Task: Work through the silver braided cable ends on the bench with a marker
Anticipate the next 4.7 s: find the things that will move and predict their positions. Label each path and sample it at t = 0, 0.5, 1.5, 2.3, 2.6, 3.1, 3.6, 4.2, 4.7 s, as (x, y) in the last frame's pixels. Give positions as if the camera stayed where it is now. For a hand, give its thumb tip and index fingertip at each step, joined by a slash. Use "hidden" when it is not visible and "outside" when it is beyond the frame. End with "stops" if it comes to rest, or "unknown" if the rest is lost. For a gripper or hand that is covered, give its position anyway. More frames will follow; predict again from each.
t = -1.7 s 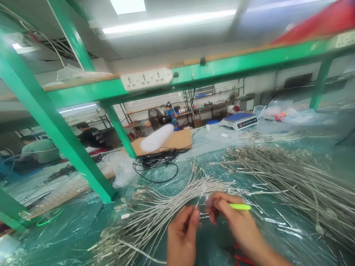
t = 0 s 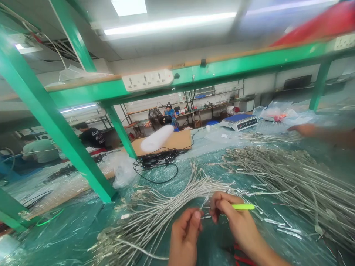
neon yellow-green marker: (241, 207) (238, 205) (246, 203) (224, 221) (228, 213) (233, 213) (225, 225) (227, 213) (240, 209)
silver braided cable: (159, 258) (157, 258) (157, 264) (158, 261) (157, 259) (155, 259) (157, 259) (156, 254) (149, 254)
left hand: (201, 212)/(205, 217) (200, 211)/(203, 217) (199, 210)/(200, 215) (201, 211)/(203, 215) (198, 210)/(201, 214) (193, 208)/(197, 214) (199, 211)/(201, 214) (208, 223)/(215, 229) (194, 209)/(200, 213)
right hand: (215, 203)/(214, 215) (213, 200)/(212, 207) (219, 198)/(218, 207) (205, 208)/(205, 216) (210, 201)/(213, 209) (213, 198)/(210, 198) (206, 208)/(204, 215) (215, 205)/(215, 211) (216, 193)/(219, 205)

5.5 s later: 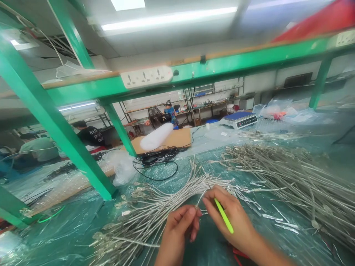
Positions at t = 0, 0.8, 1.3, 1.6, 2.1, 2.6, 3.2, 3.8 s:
neon yellow-green marker: (224, 215) (230, 215) (226, 217) (224, 217) (224, 214) (227, 219) (228, 195) (222, 203)
silver braided cable: (153, 246) (154, 246) (158, 247) (159, 247) (156, 242) (156, 236) (153, 241) (160, 237)
left hand: (195, 206)/(203, 216) (194, 206)/(200, 210) (202, 210)/(201, 212) (202, 211)/(201, 213) (199, 209)/(200, 212) (194, 211)/(198, 216) (193, 204)/(192, 204) (204, 211)/(204, 217)
right hand: (207, 201)/(207, 208) (211, 199)/(208, 203) (203, 205)/(205, 213) (203, 204)/(207, 213) (202, 204)/(206, 214) (202, 205)/(208, 214) (212, 187)/(211, 193) (205, 200)/(200, 204)

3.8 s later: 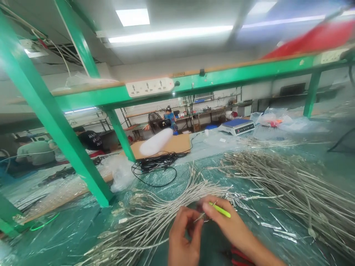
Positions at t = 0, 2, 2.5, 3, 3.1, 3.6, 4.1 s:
neon yellow-green marker: (220, 210) (206, 210) (209, 209) (224, 196) (226, 194) (225, 201) (211, 234)
silver braided cable: (159, 244) (149, 107) hidden hidden hidden hidden hidden
silver braided cable: hidden hidden hidden hidden hidden (170, 190) outside
left hand: (202, 218)/(202, 224) (162, 45)/(161, 57) outside (243, 191)/(236, 181) (196, 194)/(194, 187) (168, 198)/(170, 194) (191, 245)/(195, 235)
right hand: (204, 206)/(199, 210) (201, 203)/(200, 208) (202, 201)/(200, 196) (215, 192)/(213, 186) (216, 190)/(215, 186) (215, 192)/(212, 202) (198, 229)/(198, 240)

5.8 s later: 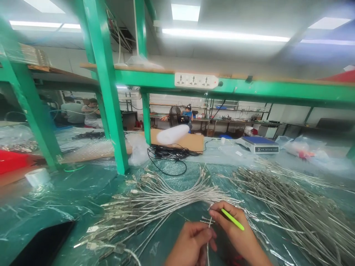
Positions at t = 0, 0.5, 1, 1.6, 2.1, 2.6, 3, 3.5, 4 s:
neon yellow-green marker: (232, 219) (232, 214) (230, 217) (228, 223) (229, 222) (228, 226) (230, 228) (228, 229) (231, 226)
silver braided cable: (208, 257) (207, 263) (203, 250) (202, 248) (201, 250) (202, 249) stops
left hand: (213, 229)/(218, 242) (210, 227)/(215, 235) (201, 212)/(203, 208) (204, 214)/(208, 213) (204, 215)/(210, 225) (204, 215)/(209, 222) (203, 214)/(209, 217) (204, 214)/(210, 220) (202, 213)/(207, 213)
right hand: (211, 213)/(212, 216) (218, 206)/(216, 204) (212, 210)/(205, 205) (209, 216)/(203, 213) (210, 216)/(204, 216) (211, 217)/(204, 216) (213, 217)/(206, 214) (212, 219)/(205, 218) (214, 215)/(208, 212)

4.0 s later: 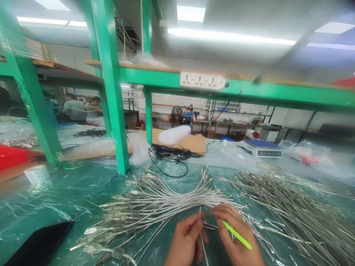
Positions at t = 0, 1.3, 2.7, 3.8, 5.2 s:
neon yellow-green marker: (236, 234) (235, 237) (231, 237) (232, 240) (233, 243)
left hand: (205, 219)/(210, 218) (201, 215)/(205, 211) (206, 218)/(213, 228) (206, 219)/(213, 226) (205, 218)/(206, 242)
right hand: (218, 221)/(212, 218) (217, 223)/(210, 220) (214, 224)/(206, 220) (213, 226)/(205, 224) (215, 228)/(207, 226)

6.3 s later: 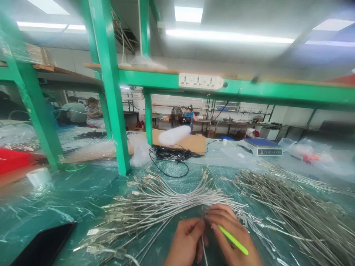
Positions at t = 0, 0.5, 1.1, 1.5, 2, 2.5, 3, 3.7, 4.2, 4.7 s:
neon yellow-green marker: (232, 239) (235, 242) (235, 242) (234, 241) (236, 244) (235, 245) (235, 242) (236, 239) (236, 247) (235, 238)
left hand: (207, 217)/(208, 242) (205, 215)/(206, 241) (206, 219)/(205, 244) (208, 219)/(209, 247) (201, 214)/(207, 234) (206, 216)/(207, 239) (207, 217)/(207, 242) (205, 216)/(210, 242) (203, 216)/(206, 239) (206, 217)/(210, 241)
right hand: (214, 228)/(205, 223) (216, 227)/(208, 224) (217, 227)/(209, 224) (221, 221)/(212, 213) (217, 227)/(208, 222) (216, 227)/(207, 224) (219, 224)/(211, 221) (219, 222)/(212, 217) (217, 229)/(208, 228) (219, 222)/(213, 217)

